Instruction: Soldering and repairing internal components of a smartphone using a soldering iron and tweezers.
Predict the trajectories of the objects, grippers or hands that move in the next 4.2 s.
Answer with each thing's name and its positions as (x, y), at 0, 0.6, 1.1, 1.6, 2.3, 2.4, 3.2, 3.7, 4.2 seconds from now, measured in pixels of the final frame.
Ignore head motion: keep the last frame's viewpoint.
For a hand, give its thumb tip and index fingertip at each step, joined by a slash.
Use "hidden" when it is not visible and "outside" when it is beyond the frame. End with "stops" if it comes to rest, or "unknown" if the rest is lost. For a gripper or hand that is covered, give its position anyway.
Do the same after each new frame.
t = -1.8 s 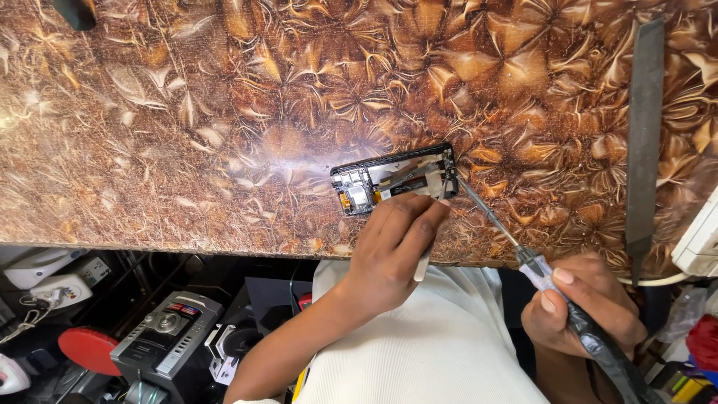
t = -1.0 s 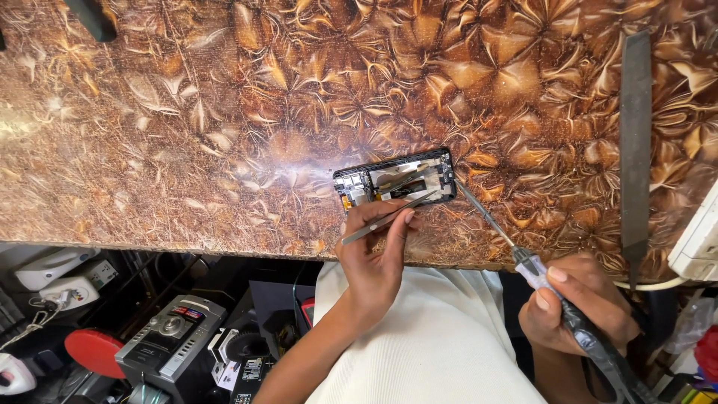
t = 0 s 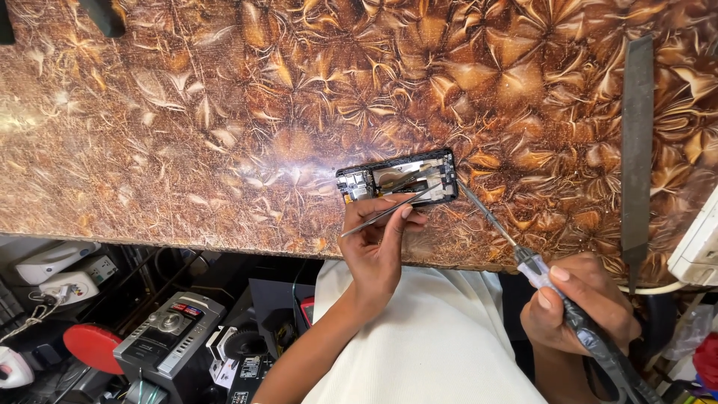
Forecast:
soldering iron: (544, 283) (546, 284) (548, 286) (549, 288) (552, 286) (552, 286) (556, 287) (559, 284) (558, 280)
metal tweezers: (387, 212) (386, 210) (386, 209) (390, 212) (386, 213) (386, 213) (389, 213) (410, 234) (391, 218)
left hand: (405, 210)/(396, 206) (404, 208)/(393, 205) (402, 209)/(391, 206) (405, 212)/(398, 208) (399, 212)/(389, 207) (399, 212)/(391, 206) (401, 211)/(392, 209) (422, 232)/(411, 228) (405, 218)/(396, 212)
right hand: (553, 292)/(565, 279) (557, 294)/(569, 281) (558, 296)/(570, 283) (560, 297)/(573, 286) (562, 297)/(574, 282) (562, 297)/(573, 284) (564, 296)/(577, 283) (563, 299)/(581, 285) (556, 293)/(574, 280)

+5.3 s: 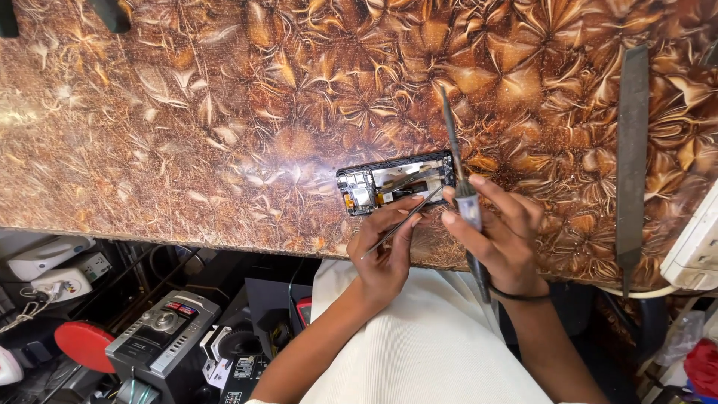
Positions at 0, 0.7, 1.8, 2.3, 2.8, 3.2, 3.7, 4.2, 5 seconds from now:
soldering iron: (467, 202) (494, 194) (502, 199) (504, 203) (497, 193) (487, 181) (486, 179) (500, 193) (502, 197)
metal tweezers: (401, 223) (406, 226) (407, 227) (411, 228) (419, 235) (422, 235) (425, 238) (429, 236) (415, 231)
left hand: (414, 219)/(407, 216) (419, 217)/(414, 216) (424, 220)/(417, 217) (428, 219)/(421, 218) (433, 224)/(430, 224) (431, 229)/(430, 226) (431, 236)/(432, 227) (435, 233)/(438, 226) (430, 224)/(424, 221)
right hand: (445, 222)/(439, 218) (467, 215)/(466, 208) (477, 210)/(480, 209) (478, 214)/(482, 215) (471, 218)/(474, 202) (446, 215)/(461, 192) (447, 213)/(460, 188) (469, 218)/(476, 200) (478, 220)/(483, 202)

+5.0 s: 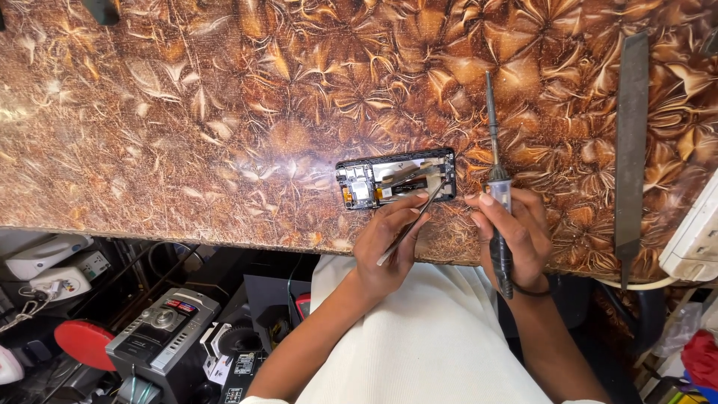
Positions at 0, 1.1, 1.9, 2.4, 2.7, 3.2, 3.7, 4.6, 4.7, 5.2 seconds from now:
soldering iron: (499, 190) (503, 195) (483, 173) (483, 173) (496, 182) (548, 275) stops
metal tweezers: (412, 224) (414, 228) (421, 230) (424, 232) (427, 234) (431, 242) (427, 236) (426, 229) stops
left hand: (427, 218)/(420, 215) (429, 219)/(427, 215) (426, 230)/(431, 219) (428, 233)/(435, 220) (428, 245)/(439, 222) (434, 227)/(438, 223) (426, 233)/(431, 221) stops
right hand: (474, 213)/(479, 195) (478, 219)/(481, 204) (445, 207)/(459, 181) (445, 208)/(457, 181) (463, 213)/(476, 190) (546, 284)/(551, 264) (558, 287)/(563, 268) stops

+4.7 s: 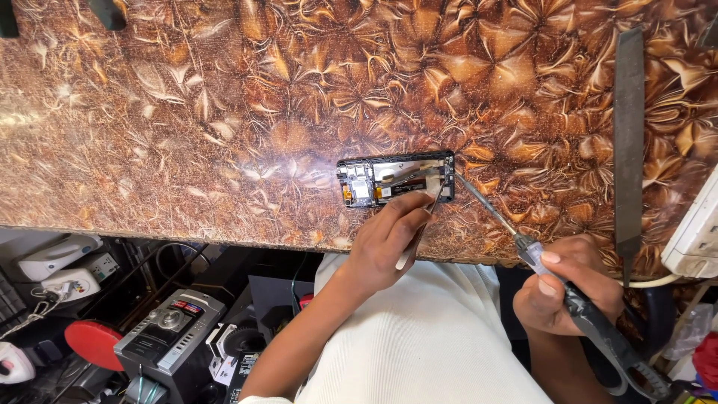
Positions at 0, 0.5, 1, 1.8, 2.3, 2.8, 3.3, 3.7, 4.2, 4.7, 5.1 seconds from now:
soldering iron: (547, 269) (547, 270) (548, 270) (551, 271) (551, 270) (549, 270) (549, 273) (546, 272) (545, 284) (540, 280) (548, 271)
metal tweezers: (423, 224) (422, 224) (422, 226) (422, 224) (426, 230) (430, 235) (436, 241) (437, 242) (441, 244) stops
left hand: (423, 225)/(428, 215) (420, 226)/(429, 216) (419, 227)/(429, 218) (418, 226)/(428, 217) (425, 229)/(430, 220) (437, 229)/(437, 224) (445, 231)/(444, 228) (445, 233)/(445, 230) (448, 234)/(450, 231) stops
right hand: (552, 279)/(558, 260) (549, 281)/(558, 262) (549, 278)/(559, 262) (553, 277)/(562, 261) (554, 277)/(561, 258) (554, 275)/(558, 257) (552, 272)/(557, 258) (549, 272)/(552, 261) (546, 280)/(547, 272) (540, 274)/(541, 265) (554, 265)/(554, 257)

